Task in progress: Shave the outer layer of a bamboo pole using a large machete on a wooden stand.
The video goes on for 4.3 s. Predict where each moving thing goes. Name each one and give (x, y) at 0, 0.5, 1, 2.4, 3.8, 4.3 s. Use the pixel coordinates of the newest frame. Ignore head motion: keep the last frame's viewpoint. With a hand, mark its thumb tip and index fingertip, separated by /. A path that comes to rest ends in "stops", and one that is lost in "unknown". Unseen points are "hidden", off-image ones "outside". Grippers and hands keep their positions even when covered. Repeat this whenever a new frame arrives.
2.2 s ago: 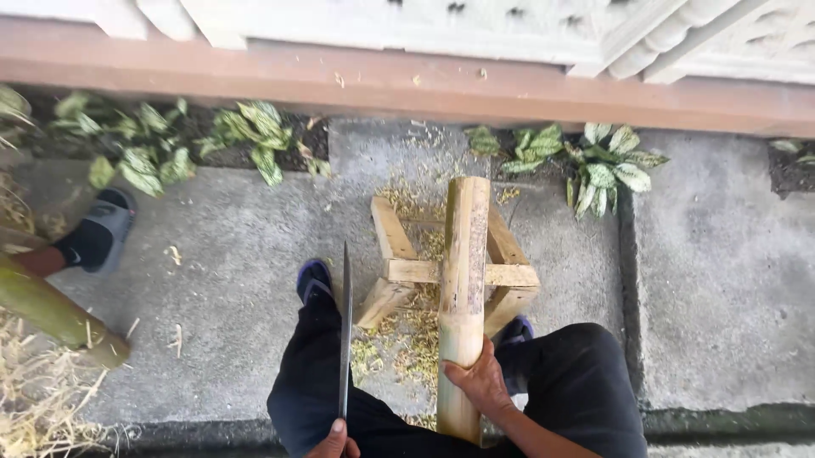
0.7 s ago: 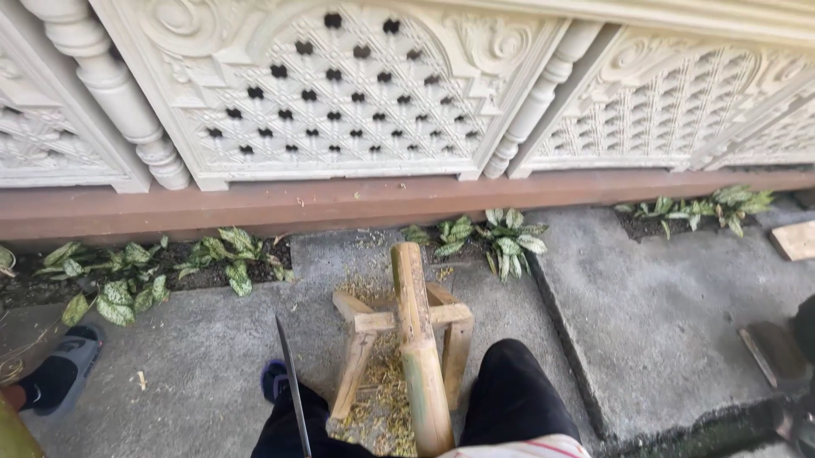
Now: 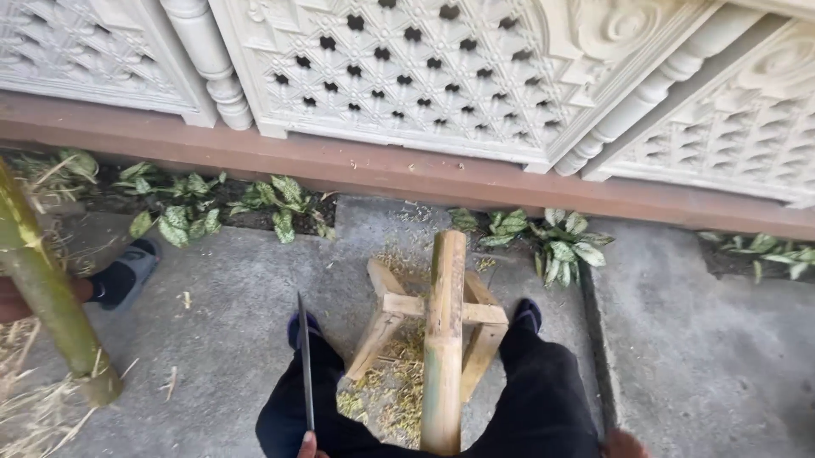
large machete with wooden handle: hidden (307, 407) (317, 389) (348, 385) (392, 252) (393, 287)
right hand: (606, 446)/(611, 432) (544, 375)/(561, 356) (529, 359)/(547, 340) (464, 348)/(463, 335) (440, 257)/(455, 254) (443, 288)/(458, 280)

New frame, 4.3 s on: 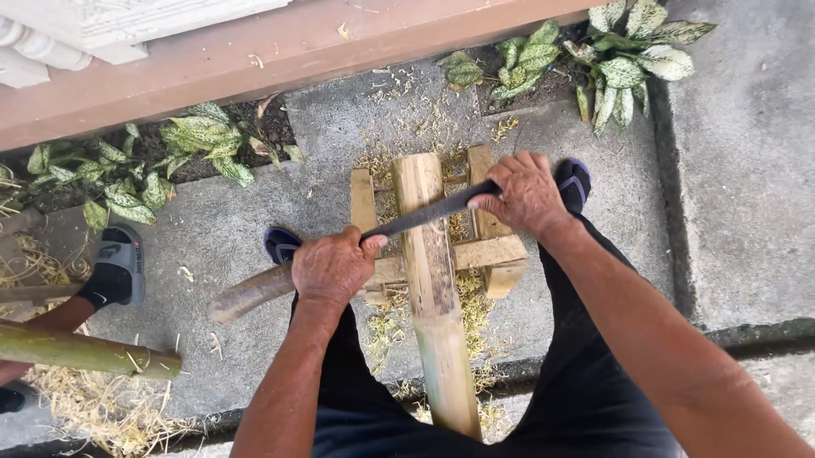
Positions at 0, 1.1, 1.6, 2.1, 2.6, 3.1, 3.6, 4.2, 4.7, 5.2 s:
large machete with wooden handle: (395, 226) (378, 164) (382, 205) (386, 210) (381, 216) (386, 242) (390, 287) (378, 186) (385, 269) (397, 292)
left hand: (386, 236)/(357, 253) (368, 175)/(342, 189) (373, 212)/(348, 231) (371, 221)/(345, 243) (367, 227)/(344, 245) (371, 250)/(348, 269) (382, 297)/(351, 313) (369, 195)/(342, 217) (378, 277)/(350, 297) (390, 284)/(358, 307)
right hand: (469, 207)/(493, 179) (453, 145)/(480, 121) (457, 180)/(490, 163) (459, 190)/(485, 177) (451, 194)/(480, 176) (463, 223)/(485, 207) (468, 270)/(493, 250) (454, 161)/(477, 130) (468, 251)/(487, 234) (477, 261)/(506, 237)

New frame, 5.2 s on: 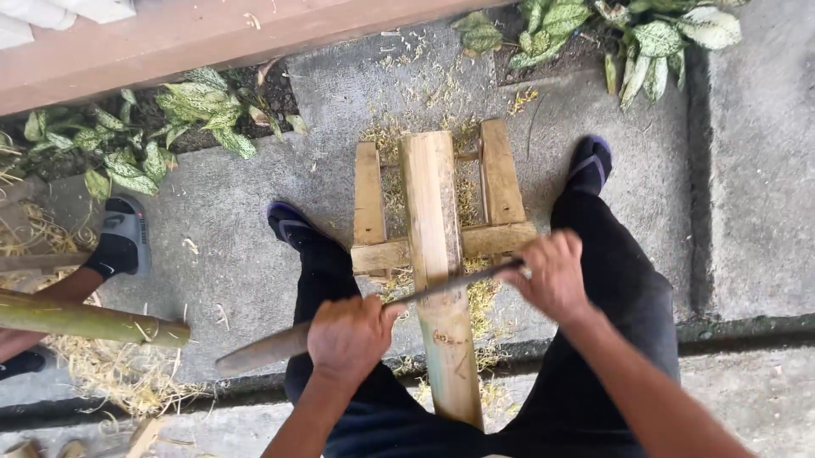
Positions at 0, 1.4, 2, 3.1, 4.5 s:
large machete with wooden handle: (405, 300) (404, 297) (392, 313) (388, 280) (400, 322)
left hand: (398, 293)/(364, 315) (393, 304)/(363, 314) (379, 314)/(355, 320) (378, 302)/(351, 301) (350, 326)/(343, 319)
right hand: (491, 271)/(522, 246) (491, 286)/(516, 266) (477, 298)/(503, 271) (480, 275)/(508, 248) (523, 318)/(516, 307)

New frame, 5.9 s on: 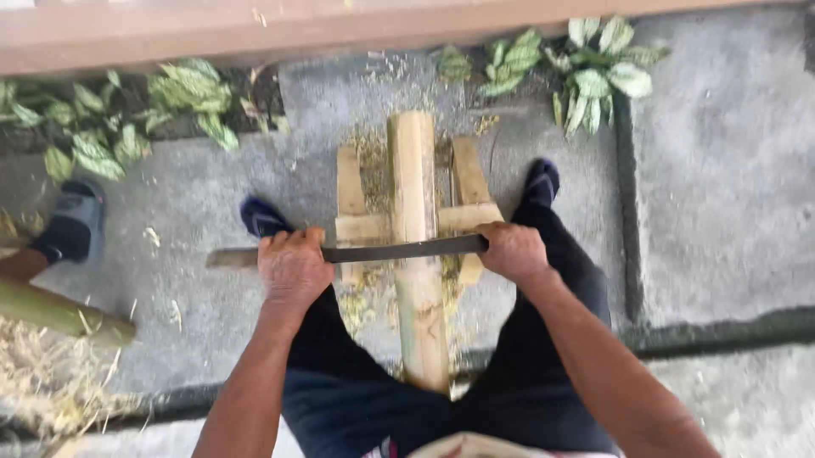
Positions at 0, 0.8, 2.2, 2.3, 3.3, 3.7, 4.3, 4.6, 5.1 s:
large machete with wooden handle: (373, 253) (378, 295) (386, 192) (386, 214) (377, 153) (383, 234) (382, 149) (387, 260) (371, 143)
left hand: (326, 263)/(316, 244) (353, 308)/(333, 313) (376, 194)/(352, 213) (374, 212)/(352, 228) (368, 158)/(341, 181) (377, 239)/(353, 255) (377, 152)/(352, 173) (379, 259)/(353, 275) (356, 149)/(337, 162)
right hand: (483, 250)/(478, 237) (461, 283)/(480, 263) (456, 178)/(471, 166) (459, 200)/(476, 183) (451, 141)/(472, 132) (464, 221)/(483, 204) (456, 138)/(472, 126) (464, 245)/(482, 228) (440, 128)/(456, 110)

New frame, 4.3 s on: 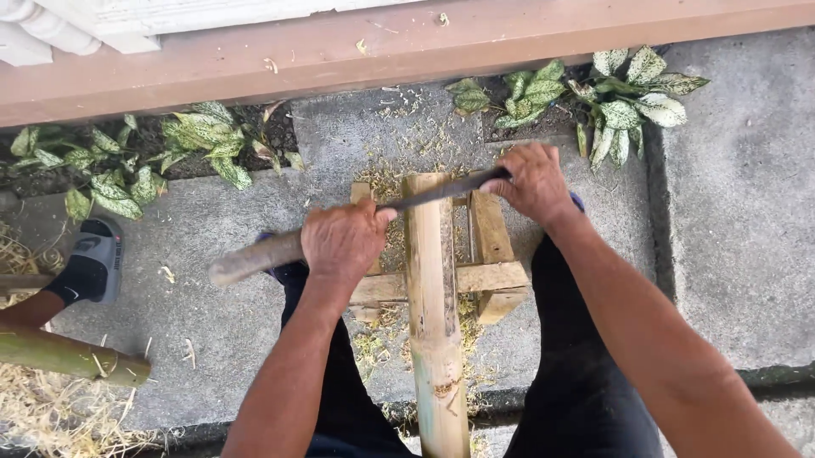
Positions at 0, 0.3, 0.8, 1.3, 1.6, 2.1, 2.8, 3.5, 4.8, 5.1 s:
large machete with wooden handle: (400, 204) (402, 325) (387, 198) (387, 287) (386, 339) (388, 345) (393, 190) (391, 343) (402, 213) (410, 222)
left hand: (393, 213)/(366, 232) (393, 328)/(364, 344) (371, 209)/(350, 217) (367, 297)/(346, 309) (366, 337)/(344, 341) (368, 352)/(344, 358) (378, 198)/(357, 210) (381, 382)/(358, 353) (347, 203)/(336, 212) (345, 222)/(336, 228)
right hand: (481, 192)/(498, 174) (486, 310)/(506, 289) (464, 186)/(482, 161) (462, 273)/(476, 250) (465, 333)/(487, 313) (457, 352)/(482, 328) (468, 174)/(488, 166) (500, 316)/(514, 302) (517, 187)/(512, 186) (519, 199)/(511, 195)

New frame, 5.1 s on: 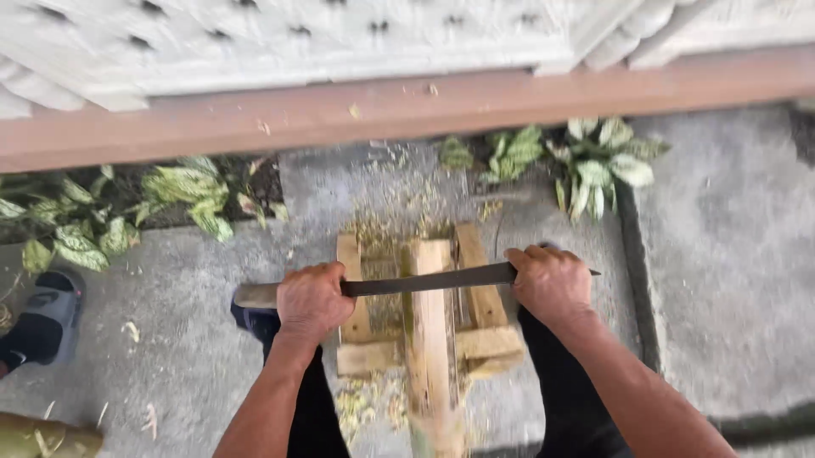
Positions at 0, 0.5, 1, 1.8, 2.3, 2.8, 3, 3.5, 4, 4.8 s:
large machete with wooden handle: (410, 284) (401, 264) (401, 238) (412, 277) (406, 275) (405, 278) (391, 290) (379, 268) (383, 261) (388, 282)
left hand: (343, 283)/(335, 290) (342, 265)/(335, 266) (349, 274)/(337, 277) (346, 283)/(339, 276) (348, 277)/(335, 284) (343, 263)/(333, 265) (335, 293)/(331, 288) (329, 274)/(324, 272) (340, 280)/(332, 271) (346, 284)/(329, 290)
right hand: (520, 260)/(511, 255) (505, 248)/(505, 257) (513, 246)/(511, 248) (507, 240)/(519, 251) (507, 241)/(510, 247) (509, 235)/(510, 238) (506, 258)/(505, 258) (489, 254)/(482, 247) (490, 253)/(484, 249) (498, 242)/(492, 240)

